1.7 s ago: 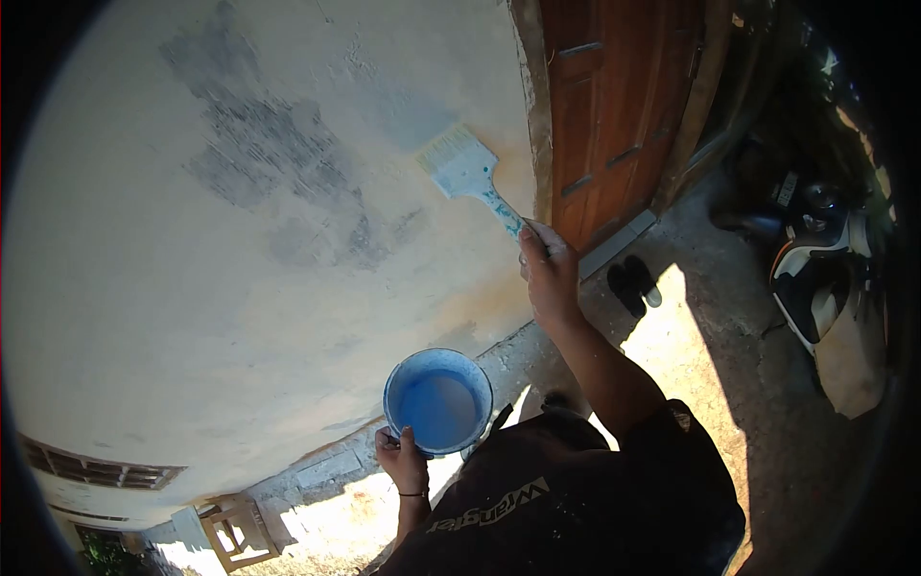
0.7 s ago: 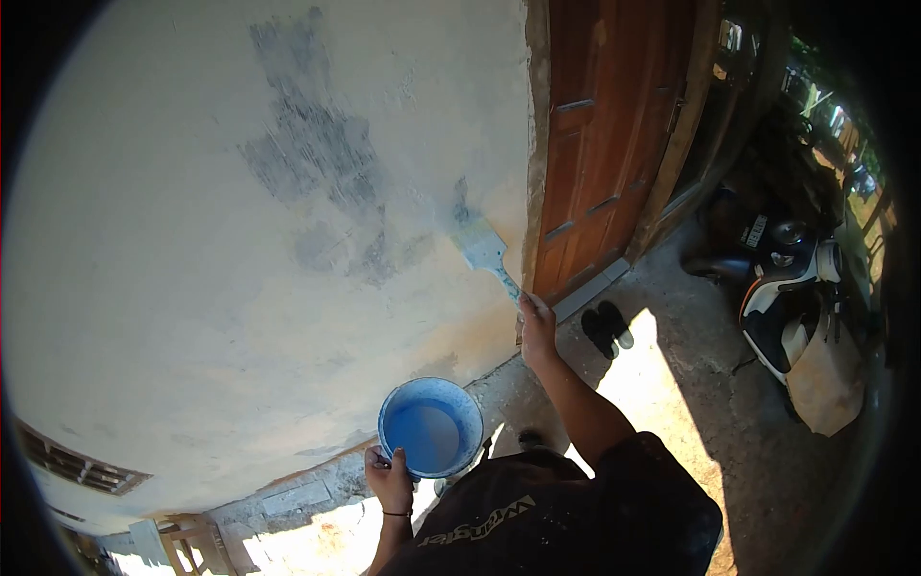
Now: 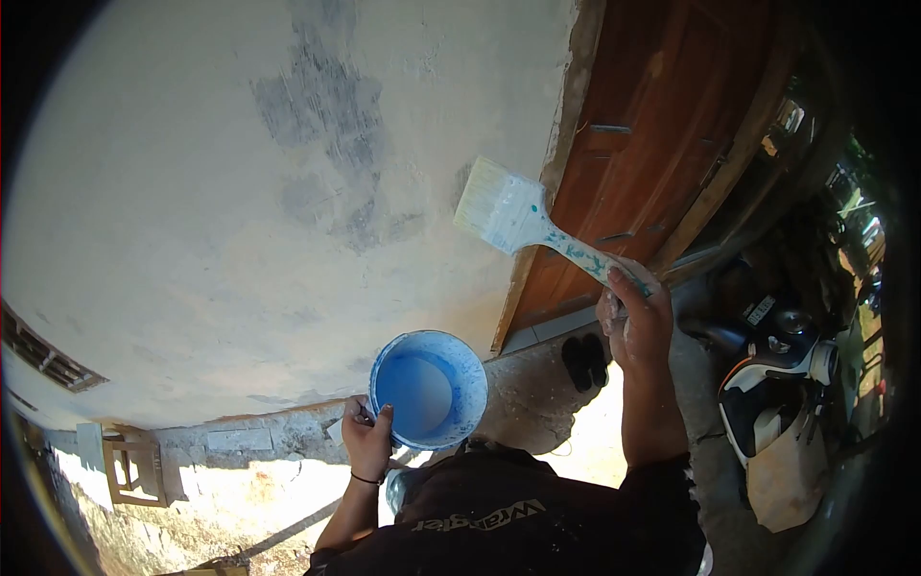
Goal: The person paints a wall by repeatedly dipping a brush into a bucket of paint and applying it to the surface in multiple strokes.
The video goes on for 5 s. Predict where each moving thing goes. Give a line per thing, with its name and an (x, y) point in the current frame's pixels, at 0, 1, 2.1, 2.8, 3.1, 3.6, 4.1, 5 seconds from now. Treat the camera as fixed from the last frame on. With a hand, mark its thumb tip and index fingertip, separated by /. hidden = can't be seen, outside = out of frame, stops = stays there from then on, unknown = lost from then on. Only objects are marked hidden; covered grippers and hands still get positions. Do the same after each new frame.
wide paintbrush with teal handle tip: (535, 226) (465, 376) (474, 367) (484, 307) (465, 219) (504, 36) outside (554, 17)
blue plastic paint bucket: (427, 389) (452, 381) (460, 366) (447, 322) (393, 300) (369, 298) (422, 291) (446, 311)
left hand: (388, 404)/(377, 402) (415, 407)/(398, 400) (425, 387)/(412, 385) (402, 341)/(394, 344) (340, 315)/(331, 320) (315, 320)/(305, 322) (373, 315)/(363, 319) (401, 328)/(390, 332)
right hand: (615, 265)/(597, 256) (481, 371)/(475, 357) (494, 357)/(491, 345) (520, 304)/(520, 289) (521, 218)/(522, 204) (566, 25)/(571, 13) outside (581, 36)/(581, 17)

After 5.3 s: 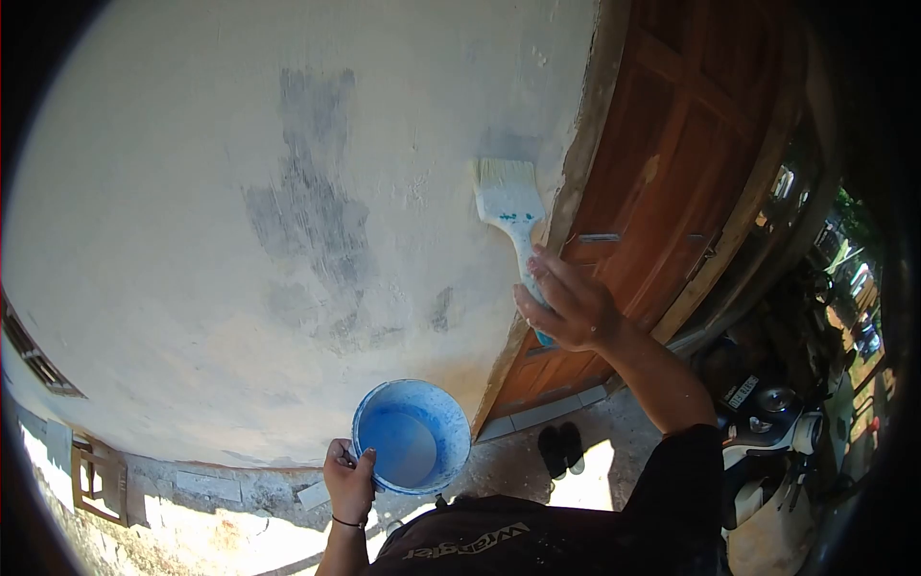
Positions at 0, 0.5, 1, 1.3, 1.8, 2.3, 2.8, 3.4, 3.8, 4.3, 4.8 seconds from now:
wide paintbrush with teal handle tip: (517, 225) (529, 211) (492, 321) (479, 397) (426, 449) (428, 435) (469, 333) (416, 418) (488, 324) (546, 206) (504, 339)
blue plastic paint bucket: (410, 436) (410, 440) (409, 439) (414, 428) (420, 432) (416, 430) (404, 417) (414, 418) (390, 402) (387, 409) (402, 430)
left hand: (370, 449)/(360, 451) (370, 451)/(359, 454) (367, 450)/(357, 452) (370, 439)/(359, 439) (380, 447)/(367, 440) (379, 446)/(367, 440) (365, 434)/(355, 434) (379, 431)/(368, 432) (349, 416)/(343, 420) (342, 428)/(336, 429) (362, 444)/(356, 445)
right hand: (525, 296)/(520, 288) (551, 236)/(549, 210) (513, 370)/(506, 366) (529, 426)/(517, 407) (457, 455)/(436, 444) (449, 436)/(438, 420) (550, 312)/(544, 290) (433, 432)/(427, 419) (537, 320)/(538, 309) (562, 269)/(569, 257) (510, 390)/(503, 382)

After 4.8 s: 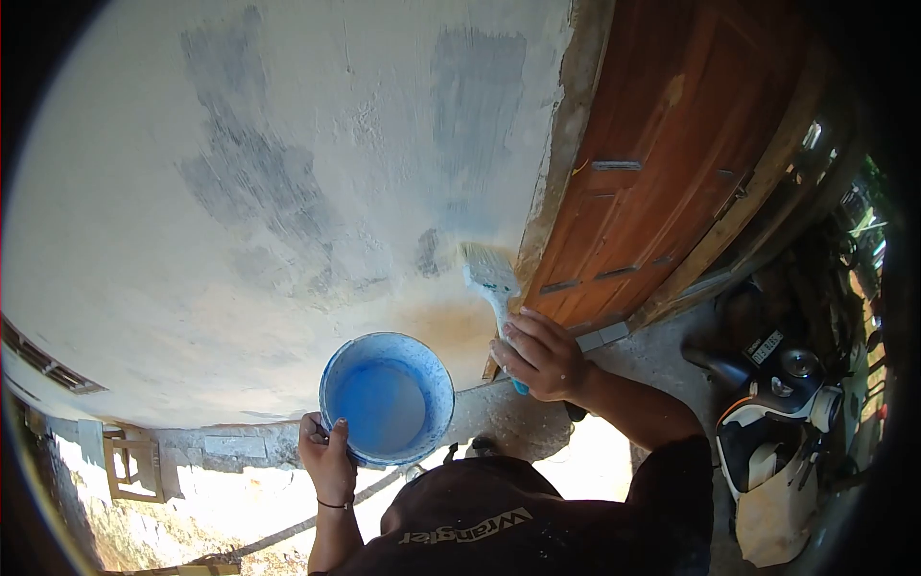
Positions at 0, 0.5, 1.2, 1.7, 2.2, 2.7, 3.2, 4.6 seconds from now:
wide paintbrush with teal handle tip: (498, 292) (581, 59) (483, 284) (563, 68) (495, 319) (561, 142) (488, 305) (426, 395)
blue plastic paint bucket: (386, 399) (388, 401) (396, 417) (396, 417) (413, 420) (409, 426) (407, 434) (413, 413)
left hand: (342, 417)/(336, 418) (339, 422)/(331, 422) (349, 434)/(340, 434) (347, 436)/(340, 436) (365, 437)/(355, 436) (358, 443)/(350, 441) (355, 447)/(346, 444) (367, 430)/(354, 418)
right hand: (505, 355)/(496, 346) (635, 120)/(632, 73) (514, 330)/(497, 311) (587, 160)/(580, 125) (505, 372)/(497, 363) (591, 201)/(593, 159) (503, 360)/(492, 355) (452, 403)/(452, 382)

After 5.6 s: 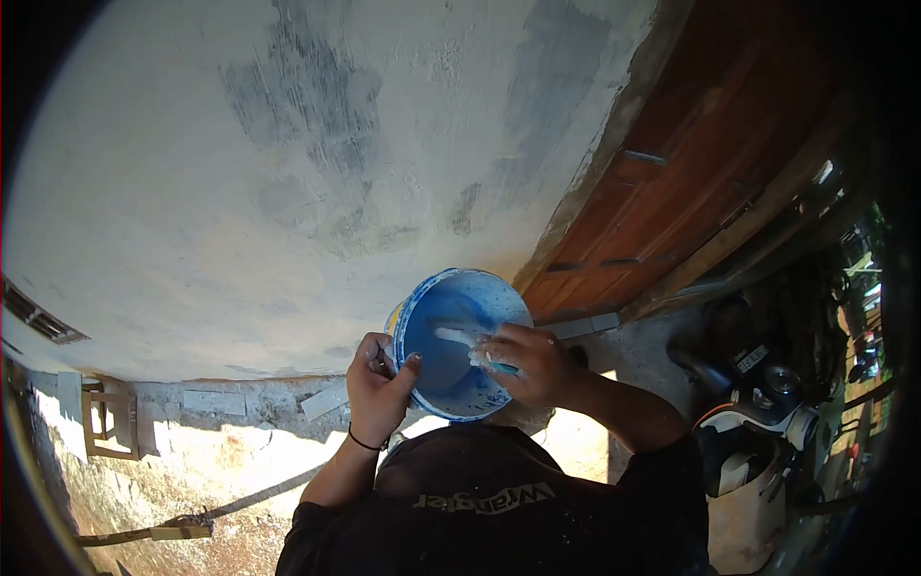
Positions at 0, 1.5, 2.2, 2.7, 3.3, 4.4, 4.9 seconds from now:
wide paintbrush with teal handle tip: (466, 338) (738, 20) (656, 88) hidden (678, 133) (693, 65) outside
blue plastic paint bucket: (460, 344) (493, 327) (485, 342) (488, 343) (464, 354) (462, 365) (437, 371)
left hand: (416, 354)/(401, 348) (436, 343)/(421, 343) (426, 354)/(411, 353) (429, 354)/(413, 354) (407, 369)/(391, 370) (409, 375)/(393, 373) (386, 385)/(370, 382)
right hand: (486, 363)/(485, 343) (782, 18)/(767, 3) (655, 164)/(657, 161) unknown

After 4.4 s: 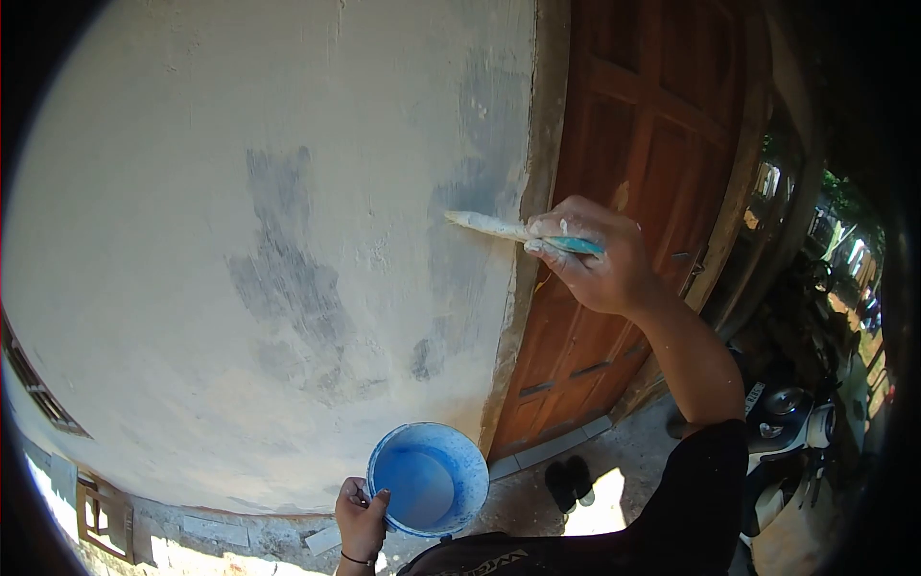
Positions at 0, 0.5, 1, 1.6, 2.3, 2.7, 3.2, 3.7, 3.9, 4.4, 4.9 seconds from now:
wide paintbrush with teal handle tip: (512, 230) (493, 180) (436, 455) (385, 489) (385, 462) (394, 473) (536, 236) (556, 50) (560, 80) (543, 181) (527, 79)
blue plastic paint bucket: (427, 480) (407, 485) (393, 475) (386, 478) (391, 475) (395, 470) (421, 450) (424, 445) (425, 448) (424, 463) (418, 478)
left hand: (385, 490)/(373, 489) (367, 497)/(354, 495) (350, 486)/(339, 483) (352, 492)/(338, 484) (359, 488)/(345, 482) (364, 484)/(352, 480) (380, 465)/(367, 462) (387, 465)/(375, 464) (388, 467)/(375, 466) (384, 480)/(371, 479) (378, 494)/(366, 493)
right hand: (533, 258)/(538, 230) (510, 253)/(507, 241) (485, 479)/(471, 463) (407, 494)/(393, 480) (398, 476)/(392, 464) (402, 464)/(403, 452) (586, 230)/(585, 209) (593, 13)/(593, 15) (586, 102)/(587, 79) (570, 205)/(571, 183) (546, 138)/(539, 113)

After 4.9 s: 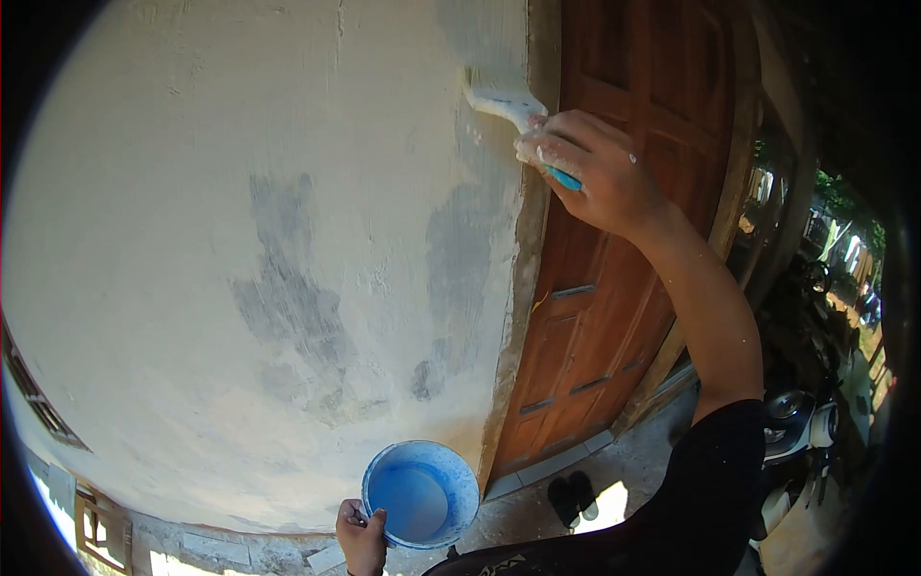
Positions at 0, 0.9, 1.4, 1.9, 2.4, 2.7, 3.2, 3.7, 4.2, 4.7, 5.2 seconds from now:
wide paintbrush with teal handle tip: (515, 111) (509, 164) (482, 439) (409, 511) (399, 510) (388, 493) (367, 498) (439, 313) outside (536, 61) outside
blue plastic paint bucket: (420, 494) (397, 502) (397, 499) (410, 502) (400, 505) (387, 505) (374, 502) (368, 494) (384, 454) (397, 446) (384, 466)
left hand: (381, 510)/(368, 509) (359, 521)/(348, 520) (354, 514)/(341, 510) (369, 522)/(353, 509) (367, 523)/(352, 512) (358, 522)/(343, 516) (344, 519)/(331, 512) (326, 507)/(314, 502) (351, 486)/(345, 495) (367, 480)/(360, 487) (353, 504)/(346, 511)
right hand: (534, 167)/(526, 143) (524, 233)/(513, 224) (519, 466)/(510, 437) (434, 529)/(416, 513) (418, 516)/(409, 503) (399, 490)/(399, 480) (376, 508)/(374, 497) (497, 302)/(502, 281) outside (534, 120)/(534, 106) outside

